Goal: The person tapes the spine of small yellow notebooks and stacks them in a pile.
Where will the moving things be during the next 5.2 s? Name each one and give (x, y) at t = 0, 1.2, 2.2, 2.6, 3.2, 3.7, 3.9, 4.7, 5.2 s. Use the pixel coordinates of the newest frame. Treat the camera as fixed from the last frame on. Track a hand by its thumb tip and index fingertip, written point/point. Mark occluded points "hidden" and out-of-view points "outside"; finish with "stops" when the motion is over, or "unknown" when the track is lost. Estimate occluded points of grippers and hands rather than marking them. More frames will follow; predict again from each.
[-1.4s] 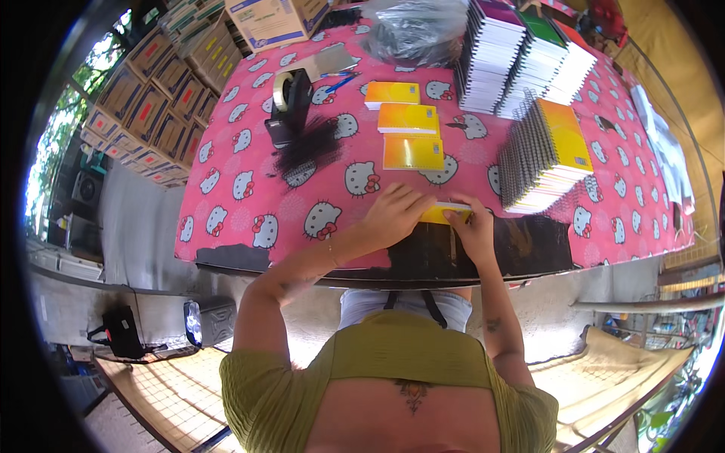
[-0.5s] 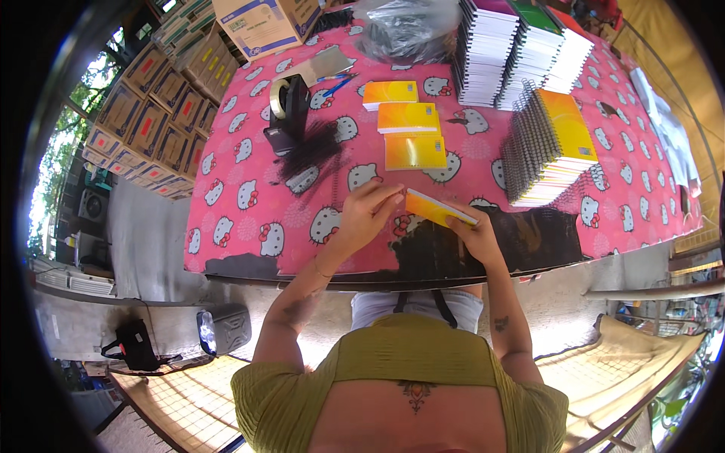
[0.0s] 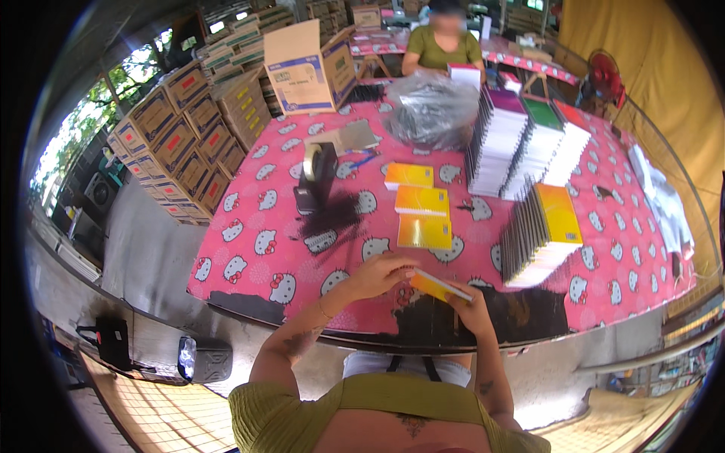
small yellow notebook: (439, 288) (448, 289) (439, 303) (448, 297) (426, 280) (438, 292) (439, 293) (521, 237) (553, 207)
black spiral binding coil: (392, 263) (414, 257) hidden hidden (424, 271) (444, 293) (447, 288) (546, 231) (536, 205)
left hand: (409, 278)/(417, 265) (428, 276)/(433, 261) (443, 304)/(436, 252) (445, 308)/(443, 253) (448, 319)/(446, 273) (441, 297)/(448, 285) (440, 296)/(445, 287) (514, 244)/(522, 226) (426, 238)/(429, 223)
right hand: (447, 295)/(443, 283) (458, 296)/(456, 280) (440, 303)/(437, 289) (439, 300)/(436, 287) (434, 294)/(432, 281) (443, 298)/(446, 283) (458, 303)/(458, 290) (528, 256)/(543, 225) (572, 212)/(582, 200)

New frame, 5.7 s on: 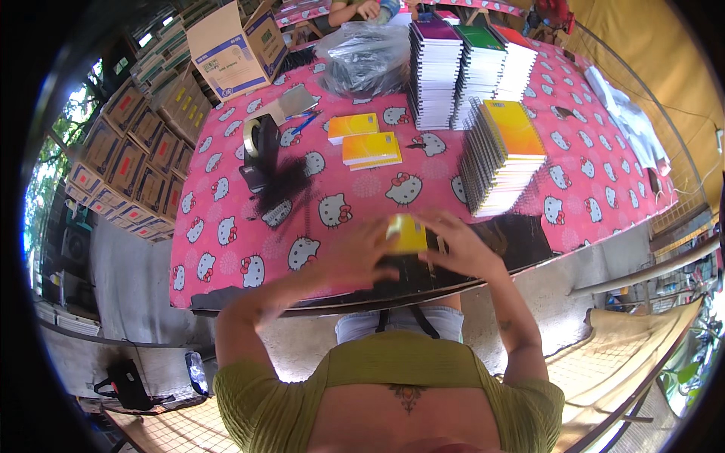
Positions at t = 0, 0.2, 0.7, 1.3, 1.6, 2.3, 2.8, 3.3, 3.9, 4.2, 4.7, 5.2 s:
small yellow notebook: (400, 234) (400, 274) (403, 280) (395, 240) (395, 237) (397, 235) (398, 234) (401, 239) (403, 242) (392, 244) (408, 239) (407, 244)
black spiral binding coil: hidden hidden hidden (285, 194) (290, 189) (338, 231) (341, 220) (354, 220) (369, 220) (367, 220) (387, 218) (387, 225)
left hand: (393, 271)/(394, 233) (392, 306)/(394, 276) (397, 292)/(393, 270) (306, 202)/(298, 198) (305, 196)/(302, 188) (351, 237)/(353, 224) (354, 227)/(352, 225) (370, 231)/(371, 223) (383, 234)/(377, 211) (376, 227)/(368, 208) (392, 245)/(377, 209) (397, 238)/(378, 193)
right hand: (424, 257)/(416, 217) (420, 299)/(405, 251) (414, 299)/(395, 266) (414, 242)/(414, 232) (408, 239)/(417, 222) (405, 240)/(402, 230) (407, 240)/(403, 231) (413, 242)/(408, 233) (410, 243)/(408, 232) (402, 245)/(400, 236) (413, 241)/(412, 230) (409, 243)/(408, 232)

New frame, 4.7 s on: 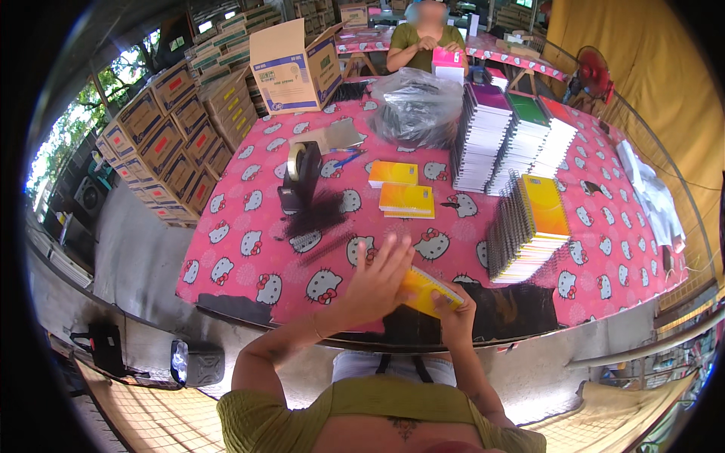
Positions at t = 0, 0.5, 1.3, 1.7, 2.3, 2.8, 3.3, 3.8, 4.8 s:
small yellow notebook: (429, 292) (427, 297) (427, 298) (430, 299) (426, 298) (425, 294) (421, 302) (416, 304) (418, 282)
black spiral binding coil: (415, 270) (413, 276) (411, 281) (425, 279) (423, 283) (421, 275) (418, 295) (415, 299) (421, 268)
left hand: (414, 295)/(407, 259) (419, 290)/(410, 244) (407, 290)/(405, 279) (417, 317)/(419, 275) (411, 290)/(416, 260) (418, 318)/(419, 279) (413, 302)/(410, 292) (408, 307)/(399, 295) (426, 329)/(427, 284)
right hand: (434, 295)/(434, 285) (430, 297)/(431, 286) (434, 300)/(430, 289) (434, 296)/(433, 285) (427, 299)/(427, 287) (429, 299)/(429, 287) (426, 308)/(423, 292) (416, 310)/(412, 294) (421, 295)/(423, 275)

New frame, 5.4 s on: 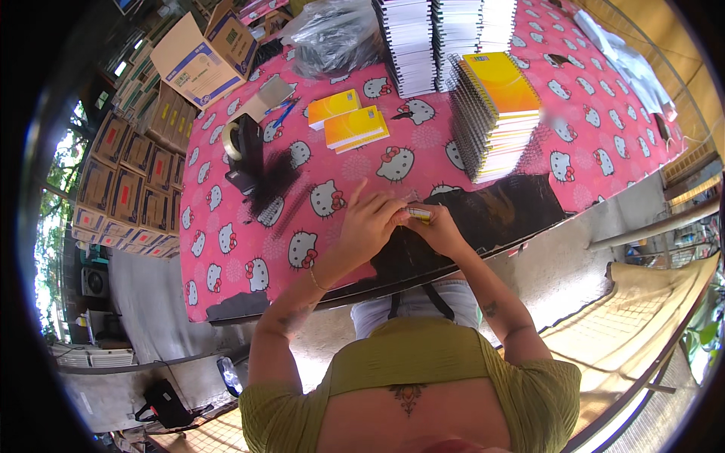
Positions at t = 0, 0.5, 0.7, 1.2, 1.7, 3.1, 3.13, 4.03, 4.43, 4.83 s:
small yellow notebook: (406, 214) (389, 220) (390, 214) (386, 212) (391, 220) (400, 225) (401, 224) (403, 221) (476, 76) (518, 85)
black spiral binding coil: (408, 208) (386, 214) (388, 198) (390, 204) (409, 214) (410, 210) (410, 210) (414, 207) (454, 50) (527, 78)
left hand: (403, 222)/(402, 195) (420, 256)/(408, 211) unknown
right hand: (404, 221)/(400, 211) (403, 220)/(399, 210) (408, 224)/(404, 214) (399, 215)/(396, 203) (398, 221)/(400, 210) (421, 222)/(419, 215) (421, 222)/(419, 215) (418, 212)/(425, 206) (541, 125)/(546, 108) (546, 107)/(538, 93)

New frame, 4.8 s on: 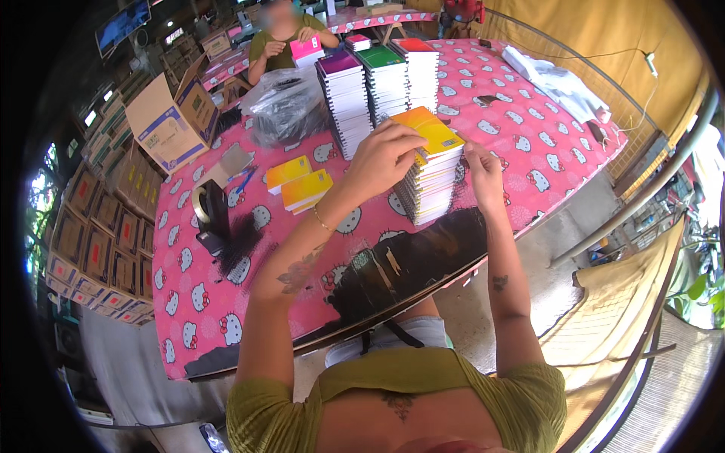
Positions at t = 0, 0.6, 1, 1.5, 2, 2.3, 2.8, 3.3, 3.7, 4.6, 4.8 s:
small yellow notebook: (428, 133) (425, 128) (409, 135) (424, 137) (422, 136) (412, 133) (425, 134) stops
thin pile of unbound yellow notebooks: (307, 190) (307, 190) (307, 190) (307, 190) (307, 190) (307, 190) (328, 187) (321, 187) (310, 191) (350, 196) (350, 196)
left hand: (409, 151)/(420, 143) (424, 121)/(426, 108) (400, 122)/(387, 116) (412, 132)/(394, 124) (392, 142)/(407, 141) (380, 157)/(395, 155) (320, 199)/(310, 176) (311, 197)/(300, 176) (286, 186)/(271, 183) (294, 173)/(287, 149) (305, 181)/(302, 154)
right hand: (466, 145)/(459, 135) (422, 132)/(426, 109) (463, 94)/(456, 79) (449, 120)/(435, 108) (470, 122)/(435, 132) (460, 140)/(431, 147) (447, 173)/(447, 167) (449, 174)/(447, 168) (451, 177)/(451, 172) stops

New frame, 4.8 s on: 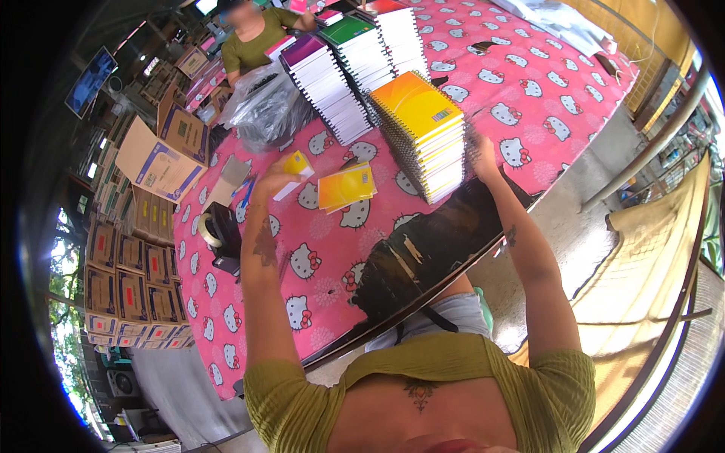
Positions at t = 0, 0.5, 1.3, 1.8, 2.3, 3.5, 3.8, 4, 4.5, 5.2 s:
thick pile of unbound yellow notebooks: (291, 174) (289, 180) (294, 184) (293, 182) (295, 182) (325, 169) (344, 185) (341, 182) (345, 183) (341, 215)
left hand: (305, 180)/(295, 151) (301, 177)/(290, 159) (308, 186)/(286, 156) (298, 181)/(289, 154) (300, 182)/(287, 157) (324, 182)/(319, 124) (348, 199)/(348, 145) (352, 200)/(348, 140) (359, 206)/(364, 143) (358, 232)/(368, 172)
right hand: (463, 139)/(462, 134) (462, 139)/(461, 134) (461, 139)/(459, 132) (450, 136)/(447, 128) (449, 140)/(447, 135) (453, 138)/(449, 132) (456, 138)/(454, 132) (461, 137)/(461, 131) (471, 142)/(467, 132) (472, 134)/(467, 127)

